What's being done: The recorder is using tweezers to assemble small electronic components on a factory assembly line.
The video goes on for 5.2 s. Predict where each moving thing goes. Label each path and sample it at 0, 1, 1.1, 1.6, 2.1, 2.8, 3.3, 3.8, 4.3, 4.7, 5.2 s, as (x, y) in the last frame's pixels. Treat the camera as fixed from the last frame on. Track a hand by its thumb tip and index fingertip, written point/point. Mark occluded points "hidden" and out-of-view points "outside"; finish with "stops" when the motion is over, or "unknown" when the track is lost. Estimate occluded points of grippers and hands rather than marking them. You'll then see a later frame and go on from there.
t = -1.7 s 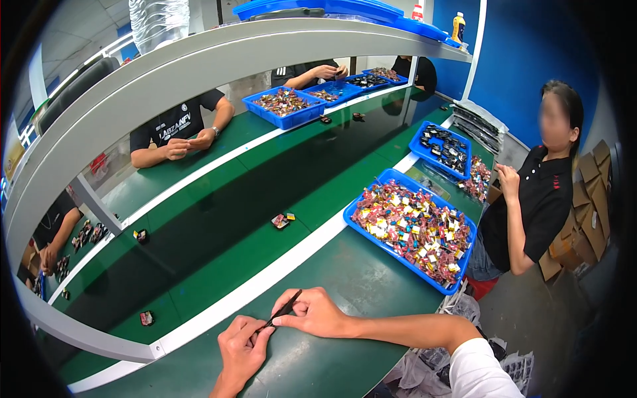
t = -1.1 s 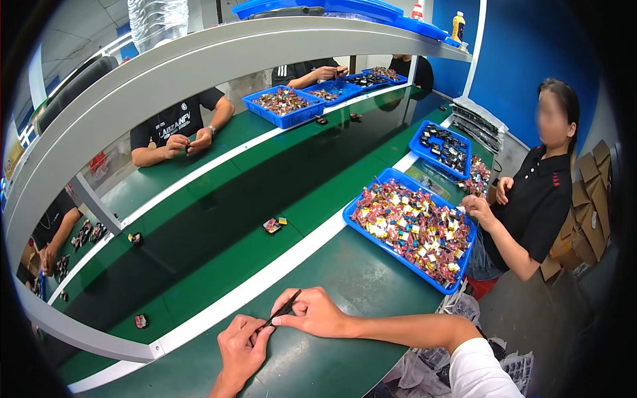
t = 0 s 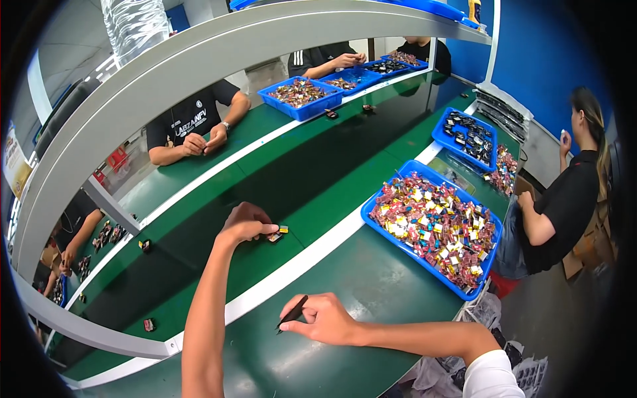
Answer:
black tweezers: (292, 312) (320, 297) (321, 295) (320, 295) (319, 292) (313, 302) (314, 303) (315, 305) (314, 303) (314, 303) (311, 314)
small electronic module with battery: (276, 234) (277, 314) (279, 313) (280, 313) (282, 313) (284, 309) (287, 310) (290, 314) stops
left hand: (273, 229)/(268, 228) (281, 309)/(281, 306) (284, 309)/(283, 306) (282, 308)/(282, 309) (283, 310)/(282, 309) (275, 312)/(281, 300) (276, 313)/(282, 301) (279, 312)/(284, 309) stops
right hand: (283, 326)/(284, 315) (304, 307)/(308, 303) (306, 306)/(309, 301) (306, 306)/(309, 299) (304, 305)/(309, 300) (303, 309)/(306, 303) (303, 311)/(306, 306) (304, 316)/(307, 313) (301, 315)/(305, 310) (300, 314)/(304, 309) (298, 321)/(300, 316)

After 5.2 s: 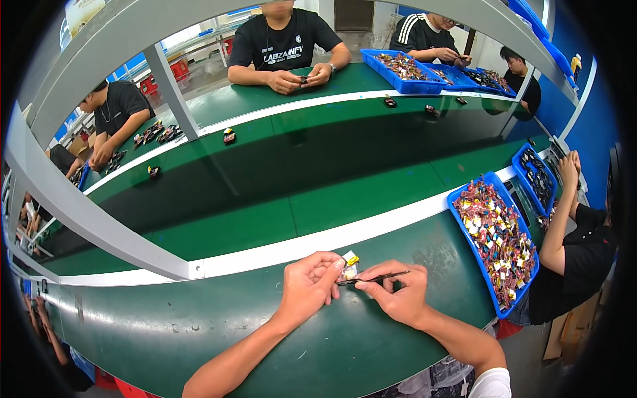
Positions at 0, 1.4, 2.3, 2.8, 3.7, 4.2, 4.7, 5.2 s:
black tweezers: (376, 278) (373, 289) (366, 281) (373, 264) (374, 266) (375, 268) (372, 268) (371, 264)
small electronic module with battery: (347, 270) (348, 268) (308, 239) (262, 217) stops
left hand: (341, 262)/(344, 263) (344, 269)/(342, 260) (308, 240)/(308, 235) (309, 249)/(306, 232) (347, 282)/(342, 281) stops
right hand: (360, 281)/(365, 277) (360, 284)/(358, 285) (352, 280)/(360, 277) (359, 270)/(366, 265) (359, 275)/(363, 268) (358, 275)/(360, 270) (369, 268)/(362, 269) (367, 267)/(364, 258)

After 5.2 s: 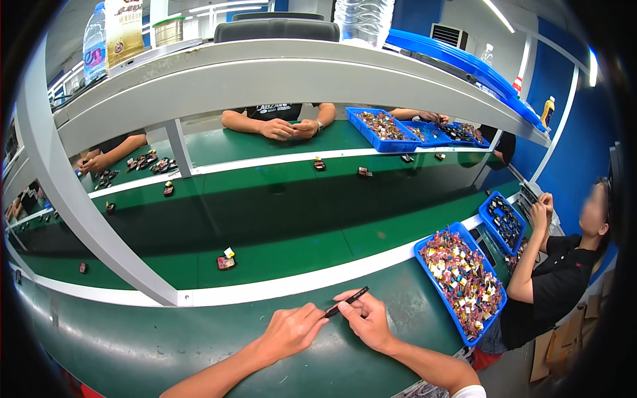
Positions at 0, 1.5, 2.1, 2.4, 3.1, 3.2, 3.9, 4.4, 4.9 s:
left hand: (325, 321)/(318, 319) (323, 319)/(318, 315) (325, 319)/(320, 314) (325, 318)/(320, 314) (328, 318)/(324, 313) (322, 317)/(321, 312) (301, 296)/(302, 297) (284, 264)/(283, 263) (278, 266)/(278, 263)

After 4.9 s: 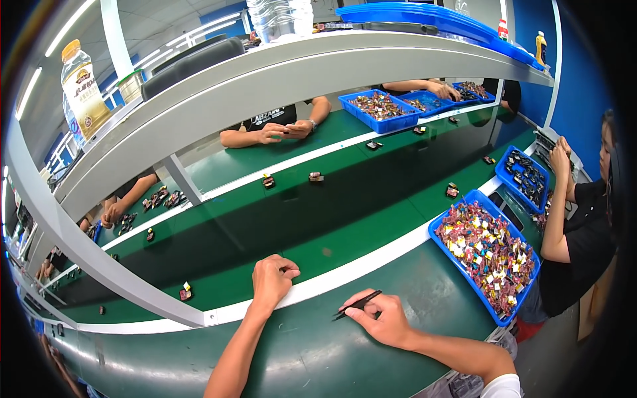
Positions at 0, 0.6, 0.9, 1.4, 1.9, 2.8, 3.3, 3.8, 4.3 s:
black tweezers: (357, 304) (355, 303) (365, 298) (366, 308) (366, 307) (371, 322) (372, 322) (367, 316) (376, 311)
left hand: (294, 272)/(293, 269) (296, 289)/(295, 289) (329, 308)/(327, 305) (340, 316)/(336, 314) (340, 317)/(338, 315) (342, 323)/(346, 316) (341, 323)/(342, 319) (339, 323)/(340, 319) (344, 320)/(346, 318)
right hand: (349, 310)/(350, 306) (348, 309)/(347, 305) (355, 305)/(351, 306) (348, 315)/(347, 313) (349, 316)/(349, 316) (351, 318)/(352, 315) (351, 319)/(352, 318) (347, 317)/(351, 316) (358, 317)/(360, 315)

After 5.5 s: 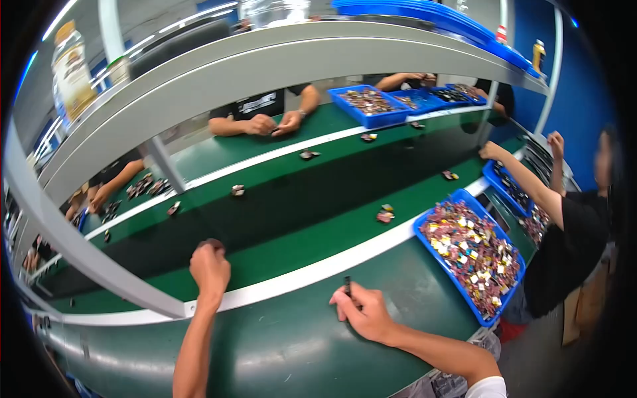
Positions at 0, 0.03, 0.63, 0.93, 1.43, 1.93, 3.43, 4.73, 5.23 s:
black tweezers: (348, 293) (347, 291) (357, 299) (361, 309) (360, 280) (365, 288) (366, 291) (364, 299) (361, 301)
small electronic module with battery: (385, 214) (385, 214) (387, 215) (376, 224) (313, 295) (313, 296) (323, 301) (329, 301) (330, 300)
left hand: (229, 248)/(228, 246) (219, 245)/(219, 240) (382, 218)/(369, 226) (373, 223)/(363, 232) (320, 288)/(319, 289) (328, 295)/(327, 291) (330, 297)/(333, 292) (328, 299)/(333, 293) (325, 298)/(331, 292)
right hand: (341, 294)/(339, 297) (341, 293)/(338, 299) (349, 292)/(350, 307) (357, 287)/(356, 311) (356, 281)/(355, 279) (357, 294)/(360, 285) (354, 298)/(357, 292) (352, 303)/(355, 303) (351, 305)/(357, 306)

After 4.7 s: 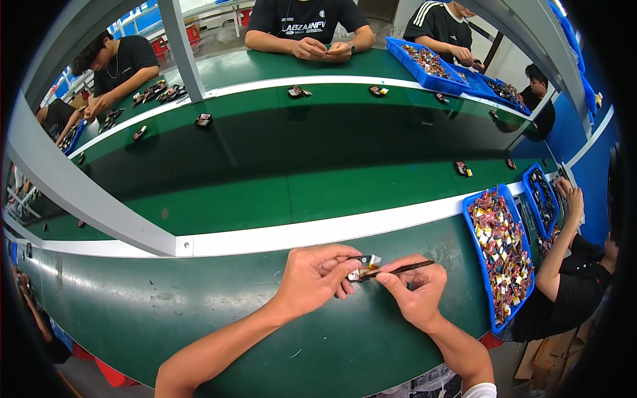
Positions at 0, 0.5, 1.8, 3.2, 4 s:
black tweezers: (396, 271) (393, 273) (377, 299) (360, 293) (390, 258)
small electronic module with battery: (363, 268) (363, 267) (347, 268) (224, 180) (224, 180)
small electronic module with battery: (463, 168) (463, 168) (463, 168) (409, 176) (345, 249)
left hand: (355, 262)/(359, 256) (351, 261)/(357, 254) (347, 271)/(348, 262) (418, 166)/(408, 162) (339, 242)/(338, 243)
right hand: (382, 272)/(385, 273) (381, 275)/(386, 277) (360, 291)/(362, 290) (348, 290)/(354, 284) (379, 263)/(381, 257)

